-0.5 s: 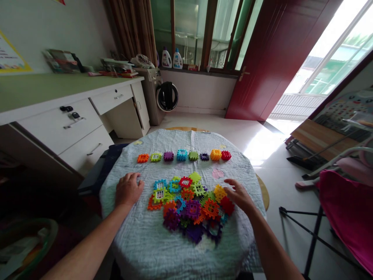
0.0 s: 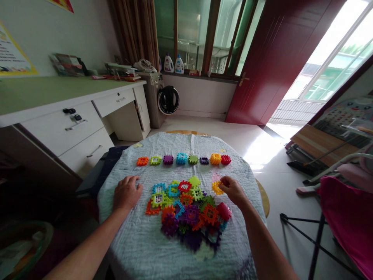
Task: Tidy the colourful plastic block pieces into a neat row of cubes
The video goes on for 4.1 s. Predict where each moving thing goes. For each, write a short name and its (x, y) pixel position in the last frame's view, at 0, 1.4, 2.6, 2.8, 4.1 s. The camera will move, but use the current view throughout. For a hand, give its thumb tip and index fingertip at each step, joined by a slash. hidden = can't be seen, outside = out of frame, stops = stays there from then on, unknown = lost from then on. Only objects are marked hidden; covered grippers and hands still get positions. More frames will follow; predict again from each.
yellow block piece: (217, 187) (216, 185) (214, 156) stops
right hand: (219, 185)/(220, 185) (216, 191)/(215, 183) (217, 163)/(214, 155) (217, 160)/(215, 149) (182, 186)/(183, 186)

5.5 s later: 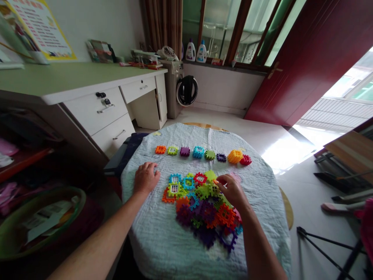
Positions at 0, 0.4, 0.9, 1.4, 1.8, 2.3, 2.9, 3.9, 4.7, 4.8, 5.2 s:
orange window block piece: (216, 183) (217, 187) (218, 182) (219, 177) (219, 177) (219, 177) (219, 177) (219, 179) (183, 170) stops
orange frame block piece: (226, 215) (226, 215) (224, 202) (222, 191) (226, 183) (222, 188) (222, 171) (220, 176) (183, 167) stops
left hand: (157, 171)/(157, 166) (157, 170)/(157, 166) (157, 170)/(157, 166) (156, 171)/(156, 166) (157, 171)/(157, 166) (157, 171)/(157, 166) (156, 170)/(157, 166) (156, 170)/(157, 166) (156, 171)/(157, 167) (160, 171)/(161, 166) (186, 174)/(188, 165)
right hand: (219, 183)/(217, 182) (225, 201)/(223, 197) (224, 195)/(221, 192) (225, 187)/(220, 182) (231, 182)/(227, 176) (219, 192)/(221, 182) (218, 175)/(221, 167) (217, 182)/(218, 174) (202, 165)/(202, 160) (218, 167)/(218, 164) (230, 177)/(231, 174)

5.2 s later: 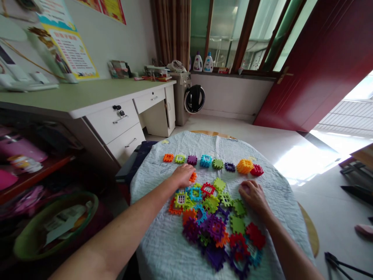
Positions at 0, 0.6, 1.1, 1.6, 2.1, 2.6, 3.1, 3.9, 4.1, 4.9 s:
orange window block piece: (193, 179) (191, 178) (180, 169) (169, 156) (170, 157) hidden hidden hidden hidden hidden
orange frame block piece: (193, 177) (191, 176) (181, 168) (170, 154) stops
lime window block piece: (180, 199) (180, 199) (180, 199) (180, 199) (180, 199) (180, 199) (181, 197) hidden hidden (194, 185)
left hand: (193, 184)/(195, 174) (189, 183)/(189, 174) (180, 175)/(181, 166) (168, 160)/(168, 153) (164, 163)/(168, 157) (167, 165)/(170, 147) (181, 208)/(186, 193) (192, 196)/(198, 191) (191, 192)/(196, 189) (189, 190)/(194, 181)

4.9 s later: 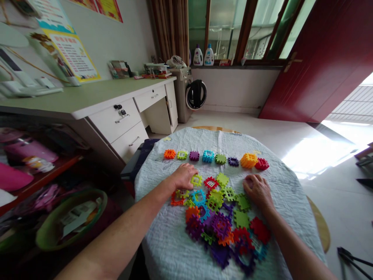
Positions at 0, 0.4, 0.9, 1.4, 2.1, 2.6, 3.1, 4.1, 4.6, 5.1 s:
lime window block piece: (196, 180) (182, 189) (184, 189) (185, 190) (183, 153) stops
blue window block piece: (185, 183) (185, 183) (185, 183) (185, 183) (185, 183) (185, 183) (185, 183) (188, 186) (189, 184) (188, 191)
left hand: (191, 186)/(196, 176) (180, 196)/(184, 185) (184, 200)/(185, 186) (183, 199)/(184, 188) (181, 158)/(182, 151) (180, 160)/(184, 152) (181, 160)/(184, 150) (183, 182)/(191, 175) (189, 189)/(192, 181) (186, 190)/(187, 186)

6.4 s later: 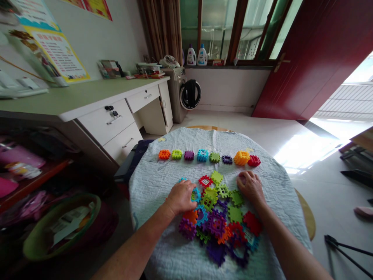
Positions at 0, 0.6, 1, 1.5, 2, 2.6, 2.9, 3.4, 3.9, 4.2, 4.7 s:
blue window block piece: (183, 181) (183, 185) (184, 185) (185, 184) (192, 161) (205, 152) stops
blue frame block piece: (195, 194) (183, 183) (184, 183) (185, 182) (192, 160) (205, 151) stops
left hand: (194, 203)/(196, 191) (183, 185)/(179, 176) (187, 188)/(181, 182) (187, 188)/(181, 181) (192, 166)/(191, 158) (201, 157)/(206, 149) (201, 158)/(205, 150) (202, 158)/(206, 150) (202, 158)/(204, 151) (202, 159)/(205, 151) (201, 171)/(205, 156)

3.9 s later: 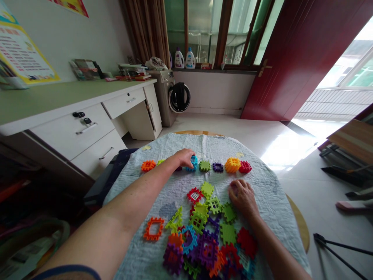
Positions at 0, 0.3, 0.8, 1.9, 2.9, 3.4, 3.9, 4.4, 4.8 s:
purple block piece: (173, 259) (173, 259) (173, 259) (174, 232) (161, 222) (158, 218) stops
purple frame block piece: (207, 250) (207, 250) (207, 250) (207, 250) (207, 250) (211, 252) (211, 230) hidden hidden
left hand: (191, 168)/(194, 159) (191, 169)/(194, 160) (190, 185)/(194, 167) (172, 225)/(179, 222) (156, 215)/(168, 203) (211, 264)/(214, 240) (208, 227)/(211, 227) (210, 221)/(211, 219) (194, 207)/(197, 204)

